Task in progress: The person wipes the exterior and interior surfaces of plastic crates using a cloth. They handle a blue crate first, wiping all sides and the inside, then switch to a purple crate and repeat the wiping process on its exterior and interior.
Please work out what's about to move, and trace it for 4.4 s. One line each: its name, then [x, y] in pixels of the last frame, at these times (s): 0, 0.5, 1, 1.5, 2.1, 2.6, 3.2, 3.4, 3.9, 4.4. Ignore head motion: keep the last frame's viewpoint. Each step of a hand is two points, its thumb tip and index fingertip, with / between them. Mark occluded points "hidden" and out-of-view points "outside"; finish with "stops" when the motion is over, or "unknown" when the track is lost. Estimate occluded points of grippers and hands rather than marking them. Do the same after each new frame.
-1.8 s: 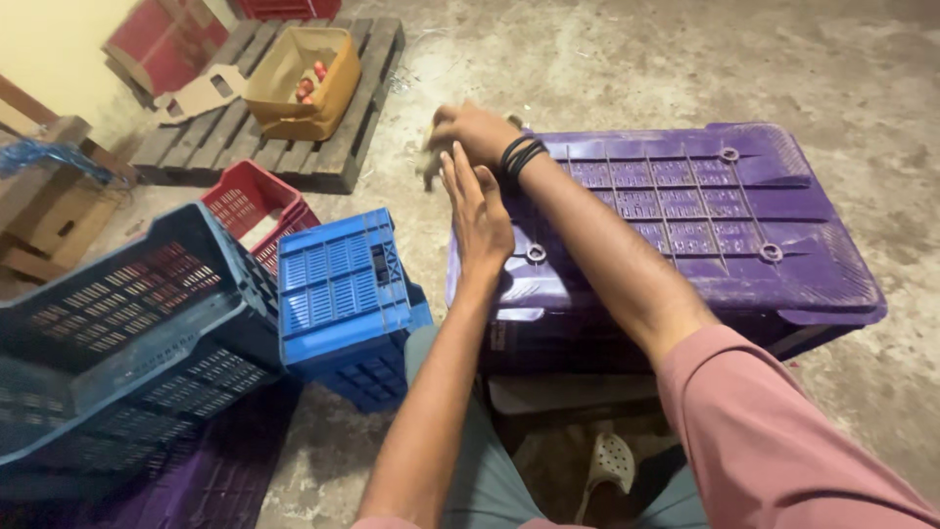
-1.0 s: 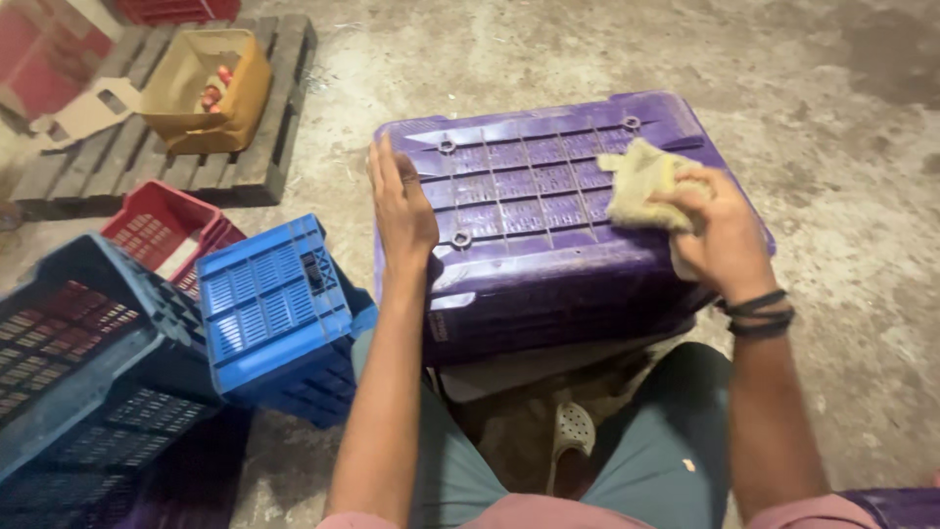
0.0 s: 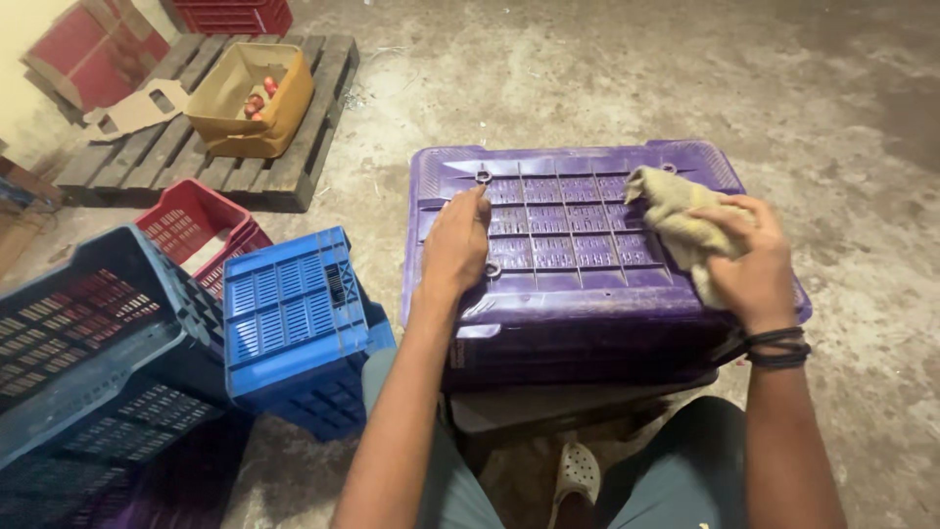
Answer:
purple plastic crate: [599, 257] [605, 254] [596, 253] [579, 248] [579, 248] [579, 248] [596, 256] [599, 257] [583, 258] [595, 252]
pale yellow cloth: [683, 223] [620, 235] [701, 239] [466, 272] [460, 151] [527, 280] [682, 187] [524, 170] [631, 162] [744, 226]
left hand: [482, 203]/[481, 188] [487, 207]/[485, 190] [484, 203]/[484, 187] [323, 248]/[375, 182] [328, 240]/[354, 190] [360, 222]/[401, 203] [393, 217]/[421, 215] [400, 219]/[424, 218] stops
right hand: [711, 249]/[694, 210] [611, 280]/[595, 253] [704, 288]/[697, 246] [447, 334]/[420, 314] [400, 154]/[397, 144] [540, 336]/[513, 314] [621, 182]/[620, 169] [462, 193]/[457, 177] [632, 163]/[630, 137] [762, 243]/[765, 218]

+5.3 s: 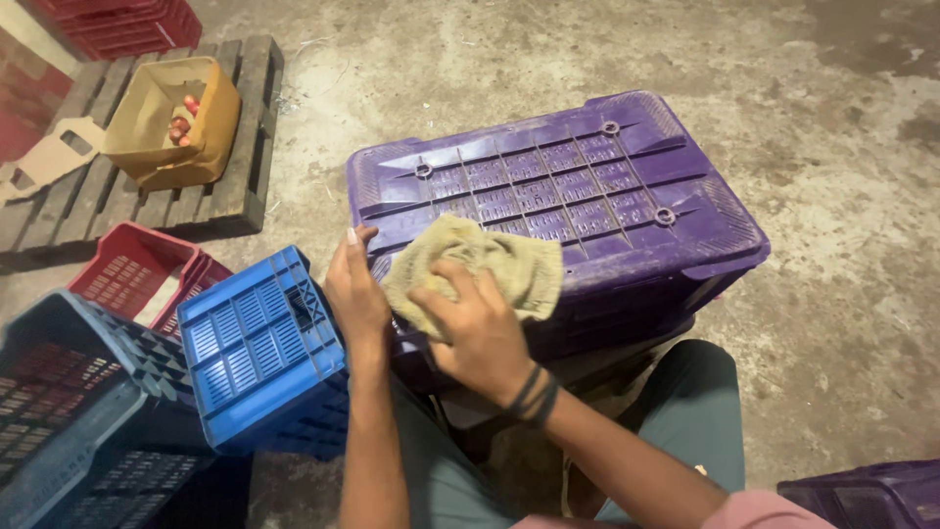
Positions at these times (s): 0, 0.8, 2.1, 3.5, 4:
purple plastic crate: [551, 232] [545, 232] [527, 222] [543, 234] [543, 234]
pale yellow cloth: [477, 269] [544, 130] [362, 257] [569, 153] [551, 262]
left hand: [346, 235]/[370, 229] [358, 230]/[378, 227] [287, 250]/[302, 228] [324, 239]/[325, 227] [328, 239]/[339, 226]
right hand: [432, 330]/[413, 291] [544, 162]/[540, 144] [396, 300]/[372, 294] [604, 163]/[583, 133] [555, 305]/[547, 267]

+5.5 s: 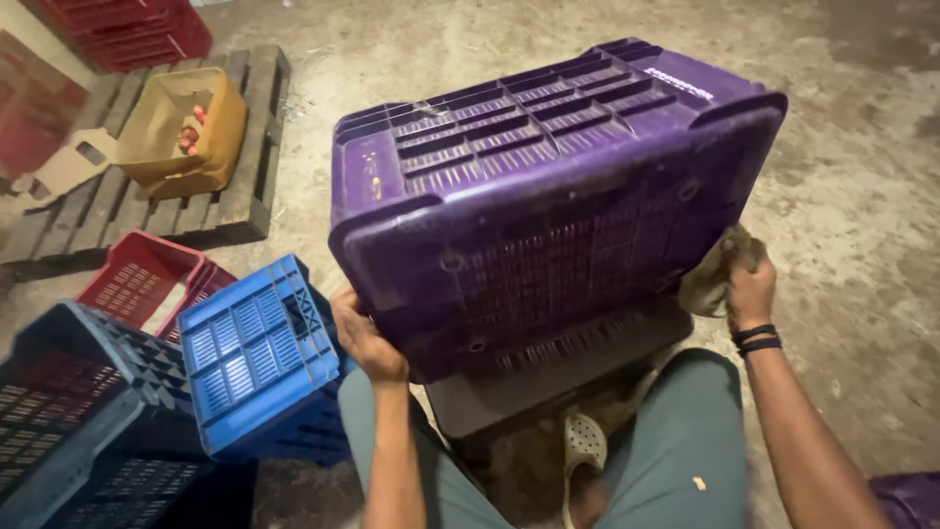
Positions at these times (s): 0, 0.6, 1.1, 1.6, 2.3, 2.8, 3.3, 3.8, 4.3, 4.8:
purple plastic crate: [555, 213] [548, 230] [512, 231] [519, 227] [519, 230] [527, 230] [522, 229] [523, 231] [527, 232] [516, 230]
pale yellow cloth: [714, 276] [738, 318] [697, 168] [670, 134] [714, 173] [645, 108] [691, 173] [670, 155] [658, 133] [684, 182]
left hand: [340, 304]/[367, 284] [296, 382]/[337, 342] [513, 207]/[499, 191] [538, 215]/[508, 189] [529, 210]/[504, 186] [528, 228]/[505, 181] [511, 222]/[494, 180] [510, 216]/[496, 181] [510, 217]/[498, 181] [507, 212]/[491, 176]
right hand: [728, 241]/[728, 237] [774, 303]/[771, 289] [697, 212]/[715, 191] [676, 159]/[679, 136] [723, 210]/[721, 172] [661, 114]/[655, 91] [701, 172]/[699, 183] [662, 149]/[670, 141] [660, 137]/[656, 104] [697, 209]/[685, 177]

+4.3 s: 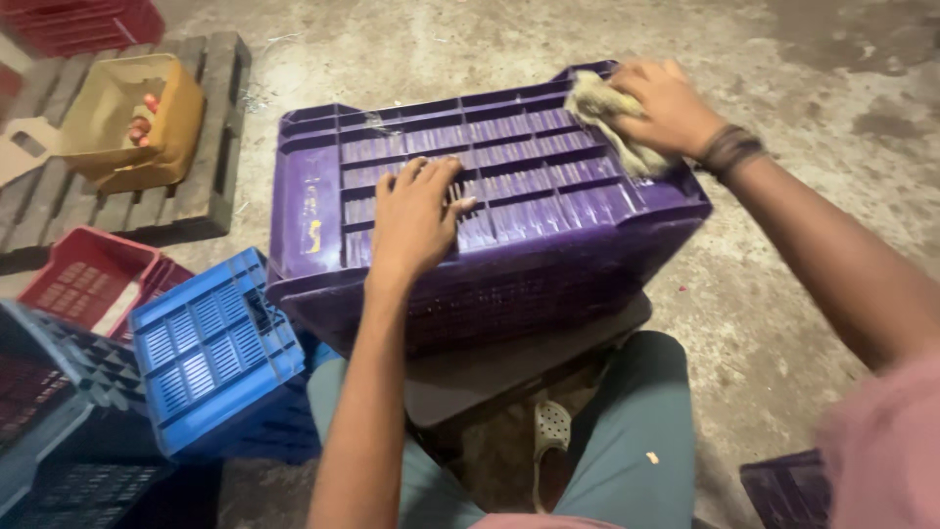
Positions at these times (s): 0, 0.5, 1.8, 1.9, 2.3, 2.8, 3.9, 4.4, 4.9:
pale yellow cloth: [609, 118] [633, 164] [621, 156] [606, 143] [562, 81] [596, 156] [575, 222] [561, 98] [531, 168]
right hand: [611, 122]/[607, 90] [645, 189]/[633, 159] [636, 186]/[633, 154] [623, 167]/[618, 140] [565, 75]/[552, 66] [573, 195]/[561, 176] [531, 261]/[526, 251] [500, 80]/[497, 71] [536, 224]/[502, 206]

